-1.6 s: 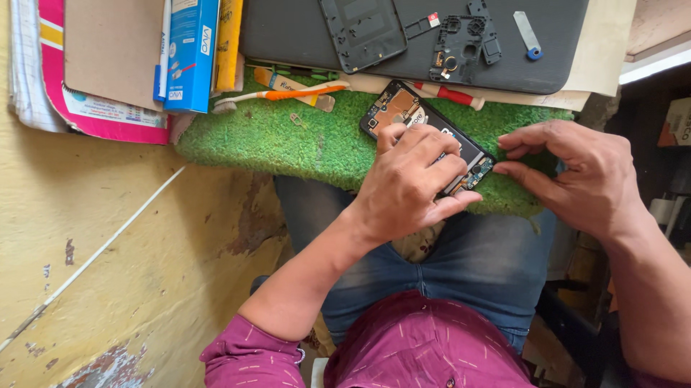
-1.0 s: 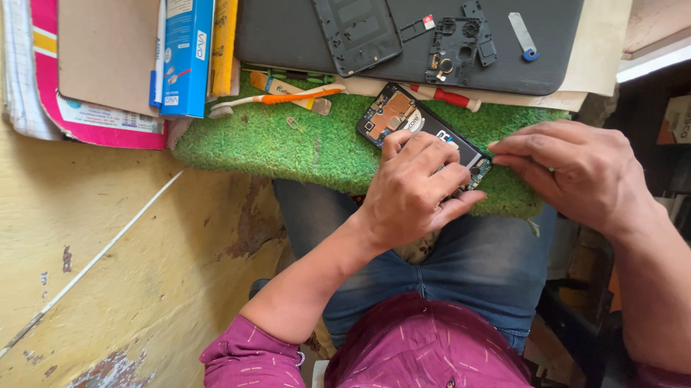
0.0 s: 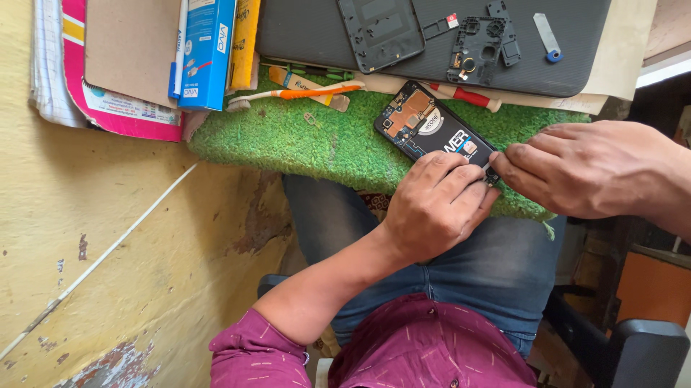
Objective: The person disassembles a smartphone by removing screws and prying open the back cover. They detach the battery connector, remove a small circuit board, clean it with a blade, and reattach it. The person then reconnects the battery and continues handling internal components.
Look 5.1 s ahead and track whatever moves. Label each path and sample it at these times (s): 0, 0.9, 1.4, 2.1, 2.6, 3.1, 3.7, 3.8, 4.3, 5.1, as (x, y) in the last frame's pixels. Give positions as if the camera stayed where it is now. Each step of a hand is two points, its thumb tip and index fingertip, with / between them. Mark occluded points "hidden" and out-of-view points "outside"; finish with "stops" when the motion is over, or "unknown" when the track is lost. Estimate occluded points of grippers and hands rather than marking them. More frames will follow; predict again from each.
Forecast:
small blue-green circuit board: (489, 178) (492, 176) (494, 172) (494, 171) (495, 174) (522, 157) (521, 161) (515, 159) stops
left hand: (495, 193)/(484, 182) (494, 192)/(482, 186) (485, 195)/(482, 180) (481, 193)/(477, 181) (487, 188)/(481, 174) (490, 211)/(495, 151) (489, 208)/(498, 151) (491, 208)/(497, 150) (502, 158)/(505, 143) (505, 153)/(504, 136)
right hand: (536, 182)/(499, 151) (535, 173)/(500, 155) (539, 181)/(506, 157) (520, 171)/(514, 152) (506, 180)/(507, 163) (526, 165)/(525, 151) (533, 159)/(526, 148) (540, 159)/(528, 150) stops

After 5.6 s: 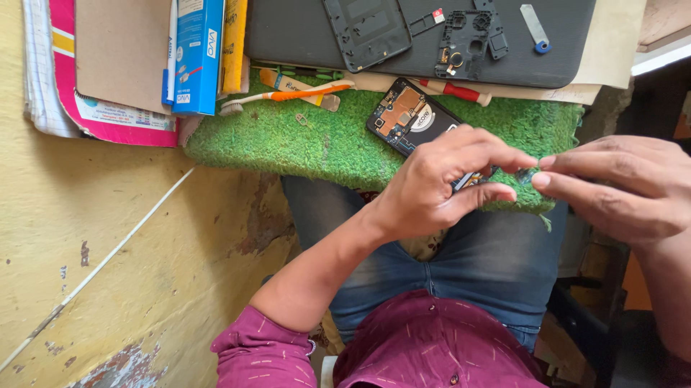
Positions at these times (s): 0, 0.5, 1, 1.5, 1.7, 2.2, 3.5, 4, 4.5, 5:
small blue-green circuit board: (523, 175) (511, 181) (507, 212) (515, 236) (518, 244) (515, 254) (512, 251) (506, 241) stops
left hand: (509, 191)/(520, 163) (490, 190)/(488, 166) (494, 228)/(494, 199) (496, 244)/(498, 224) (495, 245)/(499, 238) (499, 255)/(498, 240) (499, 257)/(497, 237) (495, 254)/(499, 223) (496, 258)/(494, 226) (498, 260)/(500, 236)
right hand: (543, 179)/(537, 175) (532, 199)/(545, 155) (524, 216)/(534, 203) (532, 240)/(549, 222) (529, 240)/(541, 238) (527, 257)/(540, 243) (525, 253)/(537, 238) (524, 245)/(534, 230) (520, 250)/(532, 232) (519, 250)/(528, 234)

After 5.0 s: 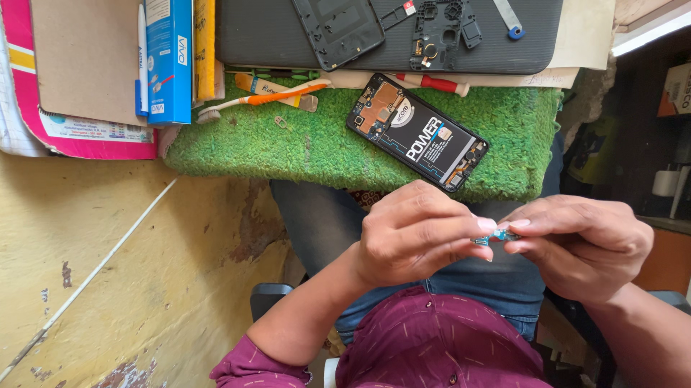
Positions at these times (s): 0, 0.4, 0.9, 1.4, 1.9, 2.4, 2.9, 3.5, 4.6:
small blue-green circuit board: (496, 236) (489, 237) (476, 227) (462, 181) (440, 165) (456, 177) (457, 182) (460, 193) (454, 215)
metal blade with blue end: (509, 16) (509, 16) (509, 16) (509, 16) (509, 16) (534, 20) (507, 137) (479, 193) (486, 219)
left hand: (489, 251)/(488, 226) (479, 242)/(482, 229) (472, 236)/(463, 219) (452, 190)/(447, 177) (435, 168)/(440, 154) (436, 175)/(446, 170) (445, 187)/(450, 165) (456, 201)/(456, 175) (448, 226)/(448, 193)
right hand: (510, 239)/(517, 223) (493, 237)/(498, 223) (494, 228)/(499, 217) (495, 180)/(501, 162) (538, 43)/(534, 22) (556, 30)/(567, 35) (541, 138)/(536, 131) (490, 201)/(493, 197) (507, 224)/(509, 206)

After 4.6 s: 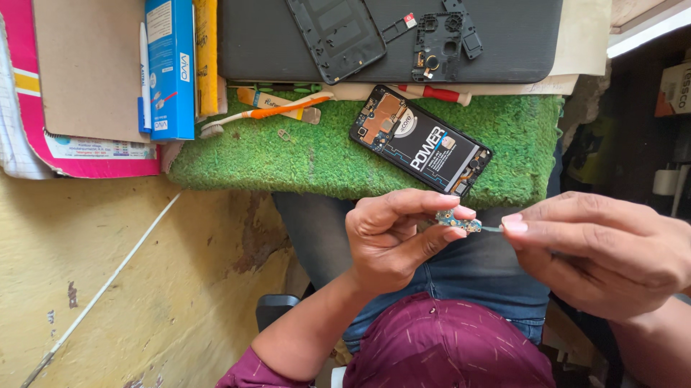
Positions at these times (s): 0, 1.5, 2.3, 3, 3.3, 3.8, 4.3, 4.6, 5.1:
small blue-green circuit board: (459, 222) (464, 231) (464, 232) (465, 236) (467, 236) (467, 238) (471, 238) (470, 240) (469, 234)
metal blade with blue end: (494, 228) (493, 234) (493, 240) (494, 239) (493, 241) (491, 240) (487, 247) (491, 240) (495, 240)
left hand: (454, 233)/(453, 200) (462, 239)/(462, 218) (462, 240)/(459, 217) (465, 242)/(465, 222) (468, 243)/(468, 222) (467, 243)/(467, 223) (470, 244)/(468, 223) (472, 247)/(469, 224) (463, 244)/(452, 228)
right hand: (513, 230)/(515, 213) (499, 243)/(506, 234) (502, 256)/(505, 244) (501, 268)/(501, 249) (497, 274)/(491, 250) (499, 276)/(491, 247) (505, 285)/(497, 257) (504, 276)/(496, 245) (508, 247)/(511, 242)

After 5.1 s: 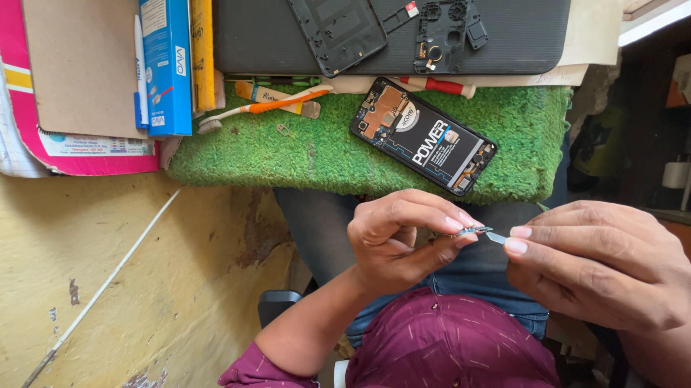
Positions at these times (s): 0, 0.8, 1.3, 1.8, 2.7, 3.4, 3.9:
small blue-green circuit board: (473, 231) (480, 226) (482, 226) (483, 224) (471, 206) stops
metal blade with blue end: (499, 238) (504, 237) (501, 233) (492, 228) (495, 219) (501, 210) (492, 216)
left hand: (466, 240)/(455, 224) (466, 237)/(461, 228) (469, 239)/(463, 229) (471, 235)/(467, 223) (472, 217)/(468, 200) (473, 213)/(469, 198) (472, 210)/(469, 196)
right hand: (513, 243)/(516, 239) (510, 240)/(513, 235) (513, 234)/(514, 233) (508, 229)/(508, 221) (510, 214)/(517, 211) (509, 211)/(516, 205) (504, 210)/(513, 207)

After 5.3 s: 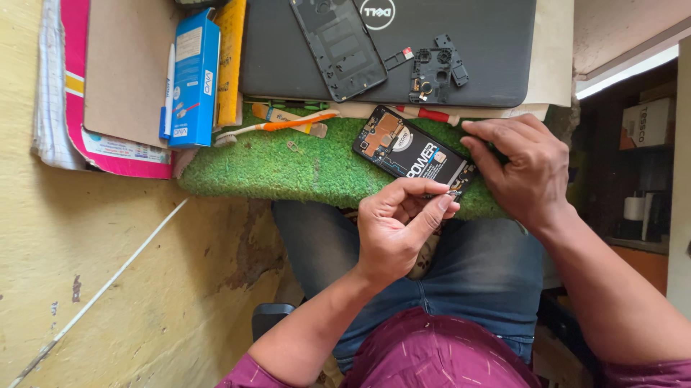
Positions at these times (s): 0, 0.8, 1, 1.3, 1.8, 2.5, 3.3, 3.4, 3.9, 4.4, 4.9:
small blue-green circuit board: (453, 194) hidden hidden hidden hidden (429, 180) (436, 195) (436, 197) (443, 201) stops
metal blade with blue end: hidden (462, 142) (462, 142) (462, 142) (462, 142) (462, 142) (470, 173) (465, 186) (464, 199) (456, 204) (462, 201)
left hand: (444, 201)/(445, 189) (423, 197)/(424, 185) (434, 200)/(434, 188) (451, 199)/(452, 188) (419, 176)/(417, 166) (425, 184)/(422, 174) (433, 204)/(426, 187) (434, 206)/(423, 181) (438, 213)/(429, 184) (442, 213)/(434, 189) (444, 212)/(437, 186)

